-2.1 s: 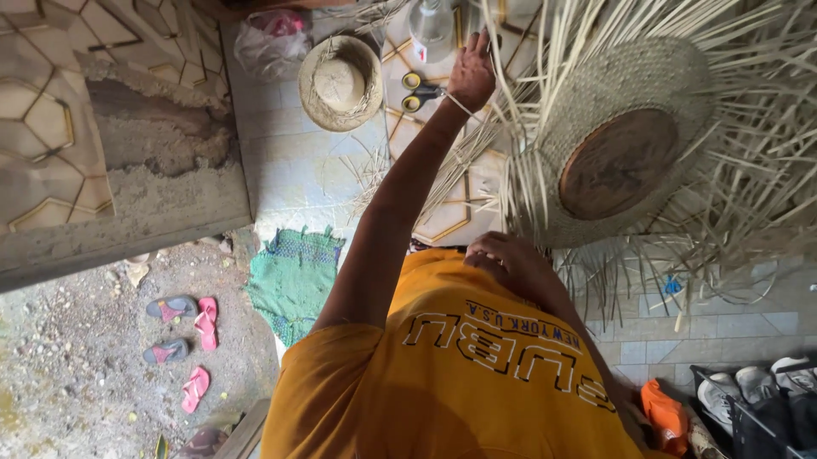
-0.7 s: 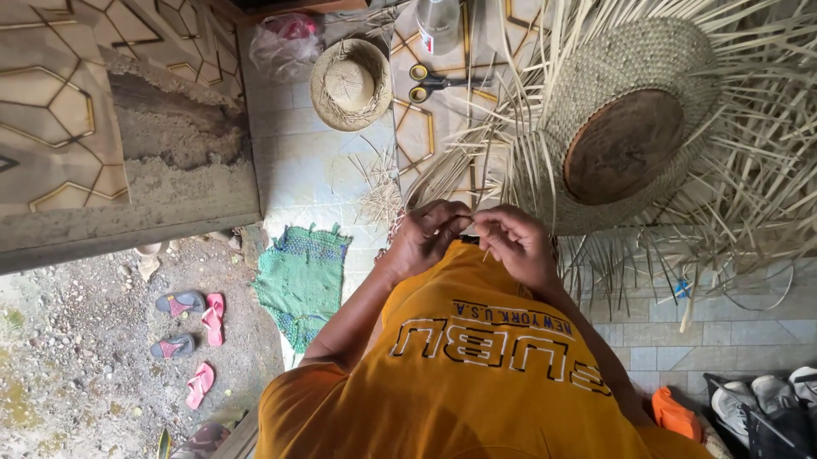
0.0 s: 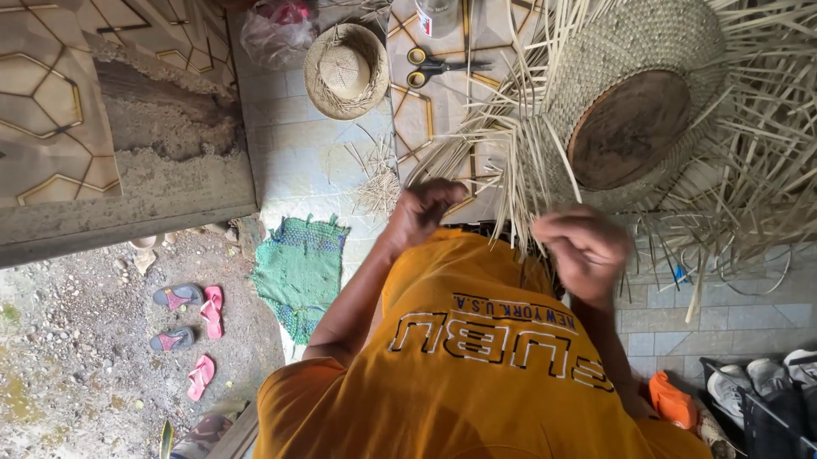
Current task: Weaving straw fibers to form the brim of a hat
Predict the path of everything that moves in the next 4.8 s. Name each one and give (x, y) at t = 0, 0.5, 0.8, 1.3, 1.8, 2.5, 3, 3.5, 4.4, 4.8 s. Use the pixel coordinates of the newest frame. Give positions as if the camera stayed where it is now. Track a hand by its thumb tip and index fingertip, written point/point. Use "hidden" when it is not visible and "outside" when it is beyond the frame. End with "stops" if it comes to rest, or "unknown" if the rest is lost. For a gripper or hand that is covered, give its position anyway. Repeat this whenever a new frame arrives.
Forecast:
long thin straw strip: (500, 212) (600, 203) (602, 187) (607, 152) (557, 121) (544, 118) (543, 118) (559, 115) (530, 110) (526, 108)
left hand: (454, 199)/(465, 200) (391, 153)/(397, 154) (389, 149)/(395, 148) (508, 176)/(515, 178) (460, 143)/(462, 148) (518, 118)/(502, 141) (520, 121)/(508, 135) (523, 124)/(513, 142) (524, 123)/(518, 137) (522, 115)/(517, 131)
right hand: (541, 227)/(537, 230) (801, 267)/(790, 277) unknown

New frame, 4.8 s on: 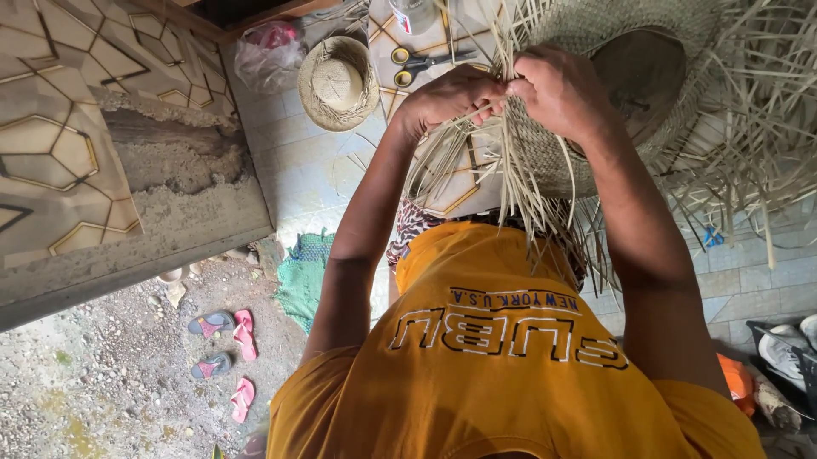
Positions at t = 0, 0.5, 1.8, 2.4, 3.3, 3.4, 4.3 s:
long thin straw strip: (508, 85) (509, 89) (517, 90) (530, 96) (535, 111) (540, 111) (565, 150)
left hand: (505, 92)/(502, 110) (499, 106)/(506, 104) (515, 101)/(496, 120) (525, 95)/(499, 117) (543, 82)/(505, 108) (543, 88)/(507, 110) (528, 81)/(529, 98)
right hand: (514, 83)/(526, 85) (517, 83)/(526, 86) (513, 91)/(520, 73) (529, 95)/(535, 98) (534, 121)/(547, 124) (541, 127)/(545, 115) (601, 207)/(598, 203)

